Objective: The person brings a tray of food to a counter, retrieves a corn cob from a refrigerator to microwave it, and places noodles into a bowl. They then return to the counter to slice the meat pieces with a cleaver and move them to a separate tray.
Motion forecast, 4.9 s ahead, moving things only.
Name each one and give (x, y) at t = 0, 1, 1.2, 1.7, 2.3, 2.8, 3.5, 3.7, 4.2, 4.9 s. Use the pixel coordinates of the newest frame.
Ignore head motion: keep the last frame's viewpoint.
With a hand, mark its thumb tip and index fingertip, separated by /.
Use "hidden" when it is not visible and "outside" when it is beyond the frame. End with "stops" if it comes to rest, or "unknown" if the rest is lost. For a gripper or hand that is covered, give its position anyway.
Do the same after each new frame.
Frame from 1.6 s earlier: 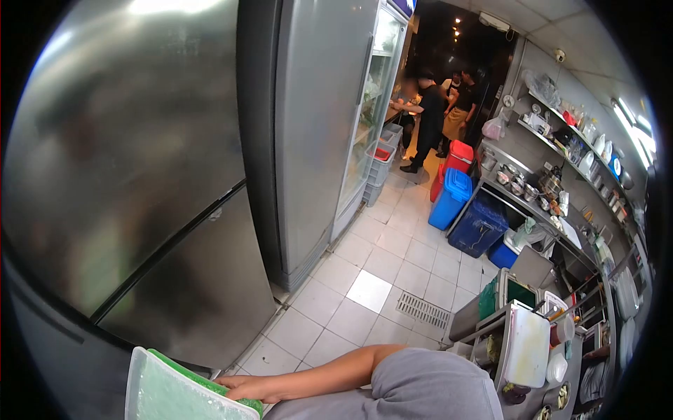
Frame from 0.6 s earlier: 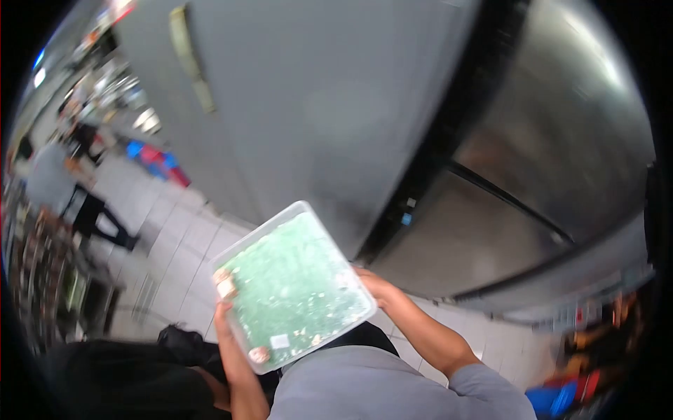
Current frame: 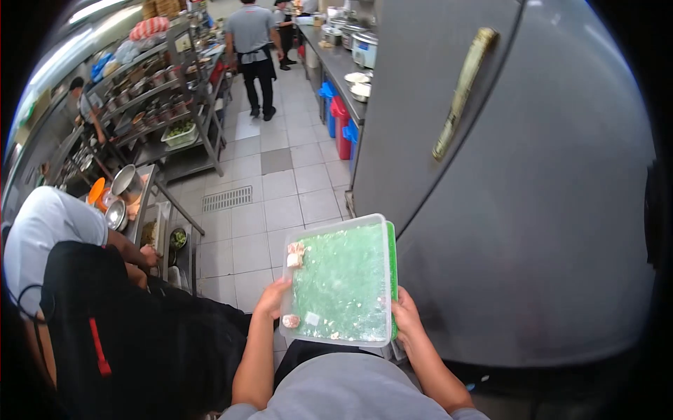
clear plastic tray with a few meat pieces: (336, 280) (242, 164) (238, 143) (241, 103) (250, 64) (237, 57) (213, 53) (212, 51) (221, 48) (219, 55)
green plastic lid: (347, 281) (321, 139) (313, 118) (290, 78) (285, 58) (267, 44) (238, 39) (232, 41) (216, 46) (216, 46)
left hand: (292, 281)/(297, 275) (224, 161)/(219, 162) (226, 136)/(221, 138) (230, 96)/(225, 97) (239, 57)/(236, 56) (229, 51)/(226, 51) (214, 46)/(211, 48) (216, 45)/(213, 47) (229, 42)/(228, 44) (224, 49)/(222, 52)
right hand: (381, 295)/(382, 287) (331, 125)/(333, 127) (322, 103)/(325, 105) (296, 65)/(297, 68) (289, 49)/(290, 51) (271, 36)/(272, 37) (242, 30)/(241, 32) (235, 32)/(234, 34) (225, 36)/(226, 37) (217, 44)/(215, 44)

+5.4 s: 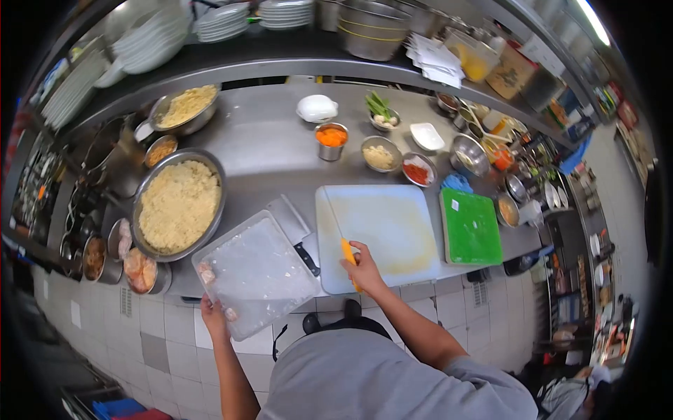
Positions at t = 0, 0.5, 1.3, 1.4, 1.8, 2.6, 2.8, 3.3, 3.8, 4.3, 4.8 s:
clear plastic tray with a few meat pieces: (256, 273) (259, 273) (259, 270) (257, 270) (260, 267) (258, 252) (255, 257) (255, 257) (255, 257) (251, 257) (235, 240)
knife with orange handle: (342, 236) (402, 279) (434, 323) (432, 313) (414, 334) (406, 325) (406, 266) (394, 230) stops
large steel bowl of rice: (179, 204) (179, 204) (179, 204) (179, 204) (179, 204) (179, 204) (179, 204) (174, 193) (190, 183) (243, 134) (250, 120)
left hand: (218, 298)/(212, 289) (227, 294)/(217, 281) (243, 318)/(239, 307) (239, 320)/(232, 309) (229, 318)/(224, 310) (222, 299)/(216, 293) (197, 288)/(189, 283) (165, 231)/(154, 237) (170, 222)/(158, 225) (204, 240)/(187, 223) (186, 246)/(182, 227)
right hand: (343, 260)/(352, 244) (412, 323)/(423, 308) (445, 339)/(443, 341) (444, 330)/(442, 332) (441, 357)/(440, 352) (445, 348)/(442, 343) (433, 302)/(435, 299) (343, 223)/(348, 211) (210, 194)/(217, 198) (250, 154)/(255, 157) (296, 213)/(297, 210)

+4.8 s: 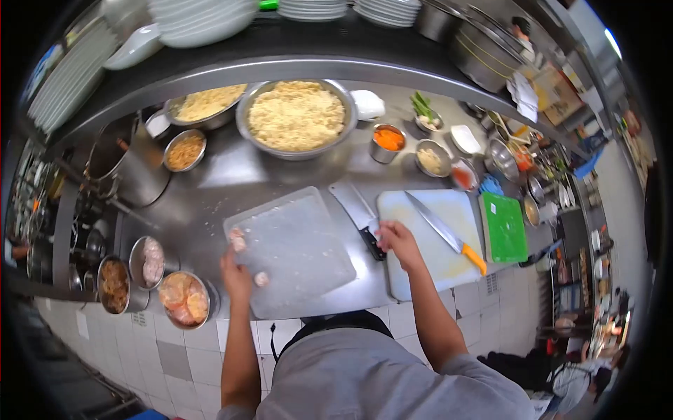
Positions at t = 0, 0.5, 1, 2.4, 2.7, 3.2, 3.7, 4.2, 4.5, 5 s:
clear plastic tray with a few meat pieces: (289, 250) (281, 238) (295, 250) stops
knife with orange handle: (448, 233) (448, 233) (446, 235) (368, 255) (384, 243) (384, 253) stops
left hand: (241, 266)/(232, 244) (330, 282)/(330, 271) (343, 288)/(343, 282) (380, 274)/(379, 257) (406, 267)/(406, 254) (512, 247)/(513, 233) (515, 249)/(513, 235) (512, 251)/(509, 240) (521, 253)/(520, 237) (522, 254)/(521, 236)
right hand: (382, 226)/(379, 222) (375, 253)/(374, 246) (472, 257)/(474, 243) (461, 287)/(455, 270) (519, 262)/(525, 255) (525, 256)/(528, 256) (509, 210)/(508, 197) (497, 197)/(498, 190) (489, 211)/(487, 209) (491, 212)/(488, 213)

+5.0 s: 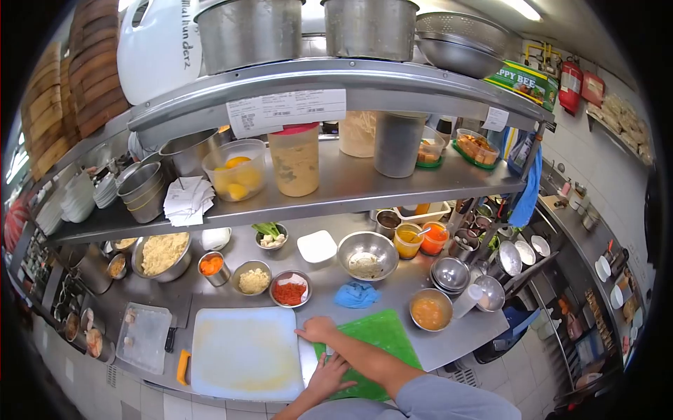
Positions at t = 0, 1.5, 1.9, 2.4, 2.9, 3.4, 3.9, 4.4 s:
green plastic lid: (370, 349) (362, 356) (362, 357) (359, 358) (360, 357) (350, 364) (352, 363) (354, 359)
small white paper order ticket: (495, 119) (497, 121) (461, 116) (333, 105) hidden hidden hidden hidden
left hand: (355, 380)/(352, 357) (348, 378)/(346, 357) (346, 376)/(344, 356) (340, 377)/(339, 360) (339, 371)/(339, 357) (346, 383)/(345, 361) (348, 382)/(347, 352) (345, 380)/(344, 351)
right hand: (296, 329)/(309, 329) (513, 114)/(505, 116) (461, 120)/(458, 124) (336, 106)/(336, 115) (379, 305)/(384, 298) (360, 307)/(375, 308) stops

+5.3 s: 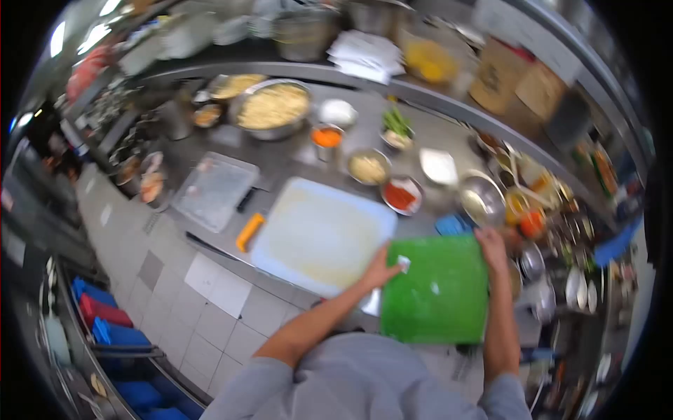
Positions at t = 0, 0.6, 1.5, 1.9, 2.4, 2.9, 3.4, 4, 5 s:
green plastic lid: (435, 288) (426, 290) (430, 295) (432, 296) (434, 299) (430, 301) (443, 292) (330, 292) (354, 283)
clear tray full of meat pieces: hidden hidden hidden hidden hidden hidden hidden (440, 300) (435, 350)
left hand: (405, 262)/(391, 235) (392, 296)/(392, 276) (383, 310)/(386, 302) (382, 317)/(384, 300) (418, 250)/(415, 236) (427, 251)/(410, 245) (439, 238)/(419, 237) (266, 243)/(295, 250) (308, 269)/(317, 248)
right hand: (478, 228)/(480, 233) (464, 335)/(458, 334) (416, 331)/(408, 328) (406, 331)/(404, 326) (409, 337)/(409, 330) (425, 335)/(423, 330) (427, 332)/(426, 324) (387, 320)/(382, 305) (437, 382)/(435, 371)

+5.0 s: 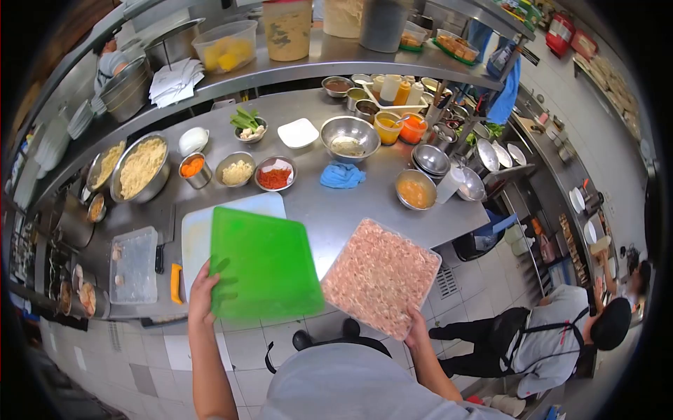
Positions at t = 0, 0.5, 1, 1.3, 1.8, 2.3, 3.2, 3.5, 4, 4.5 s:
green plastic lid: (263, 265) (343, 223) (339, 192) (340, 202) (324, 232) stops
clear tray full of meat pieces: (381, 278) (434, 286) (399, 278) (383, 309) (353, 323) (195, 222) (192, 267) (202, 249) stops
left hand: (218, 274)/(218, 255) (303, 245)/(297, 230) (308, 252)/(306, 244) (311, 261)/(310, 250) (310, 273)/(306, 271) (209, 240)/(227, 229) (176, 281)/(178, 278) (179, 260)/(186, 256) (185, 252)/(193, 253) (184, 250)/(191, 250)
right hand: (410, 303)/(402, 296) (474, 307)/(472, 292) (461, 296)/(458, 272) (436, 347)/(445, 322) (405, 366)/(421, 340) (235, 242)/(238, 206) (234, 249)/(255, 254) (251, 242)/(272, 249) (249, 245)/(272, 251) (247, 248)/(272, 252)

